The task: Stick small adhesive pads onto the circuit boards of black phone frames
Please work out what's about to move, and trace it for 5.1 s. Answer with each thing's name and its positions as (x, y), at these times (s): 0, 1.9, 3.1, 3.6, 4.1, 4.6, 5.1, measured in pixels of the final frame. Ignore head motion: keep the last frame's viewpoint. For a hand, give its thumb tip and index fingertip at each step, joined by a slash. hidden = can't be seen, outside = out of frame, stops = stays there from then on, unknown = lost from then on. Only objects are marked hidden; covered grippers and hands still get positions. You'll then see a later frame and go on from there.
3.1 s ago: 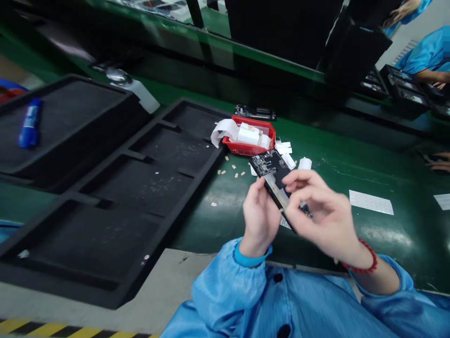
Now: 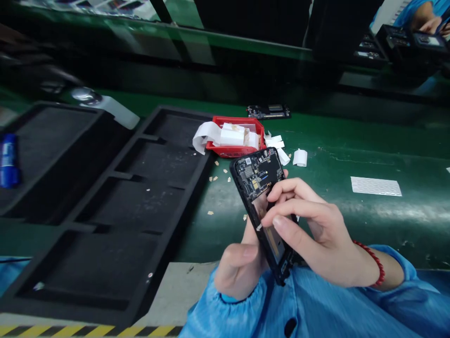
black phone frame: (266, 211) hidden hidden hidden hidden (353, 125) (353, 125)
black phone frame: (269, 112) (269, 112) hidden hidden (257, 173) (267, 180) (261, 210)
left hand: (254, 238)/(276, 185) (269, 165)/(272, 167) unknown

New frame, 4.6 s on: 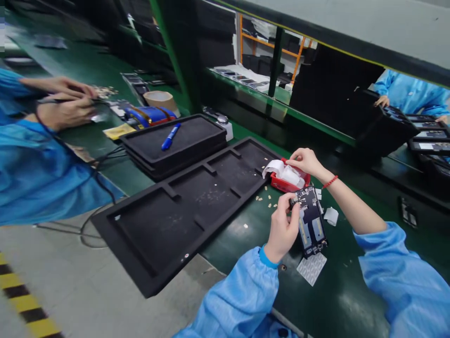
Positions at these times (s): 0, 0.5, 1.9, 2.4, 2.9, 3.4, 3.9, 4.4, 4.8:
black phone frame: (309, 222) (309, 241) (324, 247) (325, 248) (326, 246) (327, 248) (317, 246) (271, 241) (309, 248)
small sheet of adhesive pads: (311, 268) hidden hidden hidden hidden hidden hidden (318, 261) (332, 262)
left hand: (299, 205)/(297, 197) (297, 211)/(292, 201) (313, 241)/(311, 215) (311, 239)/(309, 217) (312, 236)/(309, 215) (313, 236)/(310, 215) (308, 244)/(310, 238) (271, 227)/(262, 205) (320, 257)/(323, 255)
right hand: (286, 160)/(291, 163) (326, 209)/(325, 211) (320, 237)/(326, 246) (319, 236)/(322, 245) (322, 238)/(327, 242) (320, 233)/(329, 234) (319, 223)/(324, 220) (315, 252)/(315, 248) (326, 256)/(325, 261)

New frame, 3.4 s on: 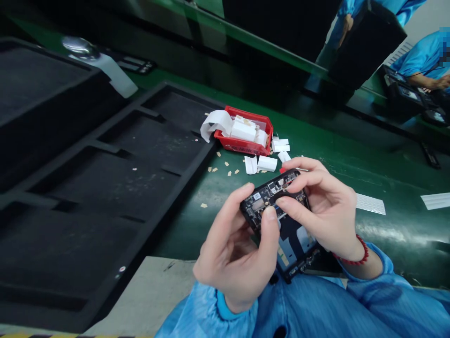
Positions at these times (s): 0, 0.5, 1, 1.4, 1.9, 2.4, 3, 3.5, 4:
black phone frame: (284, 223) (281, 211) (229, 218) (277, 211) (277, 211) (277, 211) (275, 233) (278, 235) (280, 220)
small sheet of adhesive pads: hidden hidden (287, 216) (290, 221) (289, 228) (289, 219) hidden hidden hidden
left hand: (271, 205)/(255, 183) (271, 210)/(275, 201) (224, 203)/(205, 179) (290, 215)/(292, 212) (289, 212)/(293, 211) (283, 203)/(285, 199) (281, 220)/(277, 185) (287, 225)/(270, 180) (263, 214)/(287, 200)
right hand: (278, 200)/(288, 199) (281, 184)/(287, 177) (289, 206)/(288, 202) (296, 213)/(296, 217) (299, 212)/(298, 216) (306, 208)/(306, 214) (283, 180)/(279, 176) (277, 191)/(279, 201) (274, 204)/(277, 215)

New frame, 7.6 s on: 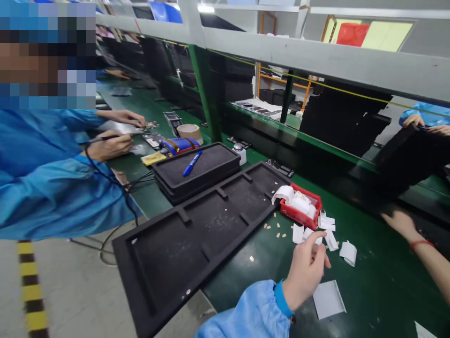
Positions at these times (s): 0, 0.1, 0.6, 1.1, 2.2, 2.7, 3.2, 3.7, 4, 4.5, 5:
black phone frame: (281, 167) (281, 167) (294, 168) (339, 246) (335, 261) (327, 267) (327, 263) (322, 259) stops
left hand: (325, 247)/(329, 238) (323, 247)/(328, 240) (315, 236)/(318, 241) (323, 239)/(310, 220) (311, 240)/(314, 242) (309, 242)/(306, 222) (316, 242)/(311, 227) (312, 248)/(310, 230) (313, 248)/(310, 229) (316, 250)/(313, 232) (315, 246)/(310, 230)
right hand: (371, 198)/(370, 196) (335, 186)/(336, 182) (300, 172)/(302, 171) (328, 277)/(340, 245) (323, 234)/(321, 242) (303, 190)/(304, 192) (314, 193)/(314, 196) (321, 250)/(323, 255) stops

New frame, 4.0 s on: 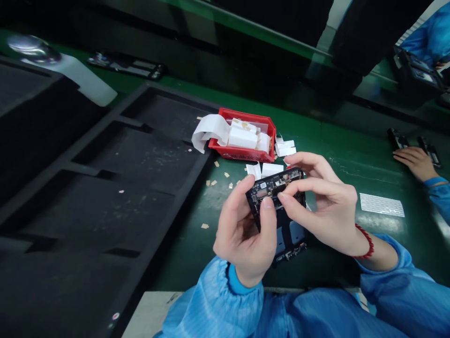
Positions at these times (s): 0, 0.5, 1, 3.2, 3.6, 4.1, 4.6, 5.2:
black phone frame: (278, 214) (279, 214) (277, 213) hidden (383, 142) stops
black phone frame: (127, 65) (127, 65) (127, 65) (179, 57) (293, 104) (351, 220) (316, 204) (308, 196)
left hand: (267, 196)/(252, 176) (272, 197)/(258, 179) (270, 193)/(255, 177) (237, 184)/(244, 179) (253, 172)/(240, 151) (302, 195)/(271, 162) (288, 194)/(276, 194) (286, 192)/(277, 197)
right hand: (280, 194)/(284, 206) (280, 196)/(286, 207) (282, 194)/(286, 204) (219, 85)/(222, 83) (293, 169)/(297, 139) (324, 202)/(328, 191) (285, 189)/(289, 192) (284, 191)/(284, 192)

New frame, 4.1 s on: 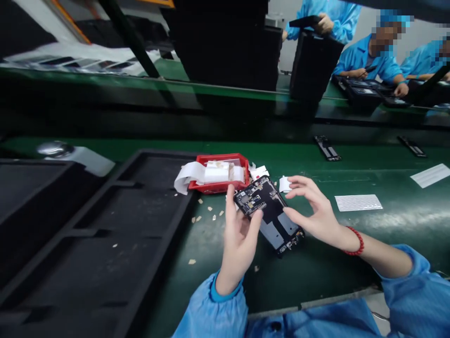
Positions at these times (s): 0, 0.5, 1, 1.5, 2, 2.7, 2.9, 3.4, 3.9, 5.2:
black phone frame: (269, 215) (260, 215) (255, 212) (245, 203) (267, 236) (255, 230) (248, 232) (242, 226) (248, 222) (227, 212)
left hand: (260, 208)/(237, 188) (251, 210)/(244, 213) (247, 209)/(246, 215) (242, 209)/(237, 212) (255, 209)/(250, 195) (235, 210)/(235, 191) (227, 215)/(226, 192) (221, 221)/(217, 193) (209, 219)/(215, 190) unknown
right hand: (284, 210)/(284, 200) (244, 206)/(249, 209) (244, 209)/(245, 209) (245, 211)/(250, 215) (207, 161)/(209, 162) (203, 152)/(206, 156) (239, 187)/(240, 190) (243, 205)/(243, 209) (250, 205)/(246, 198) (246, 231)/(242, 235)

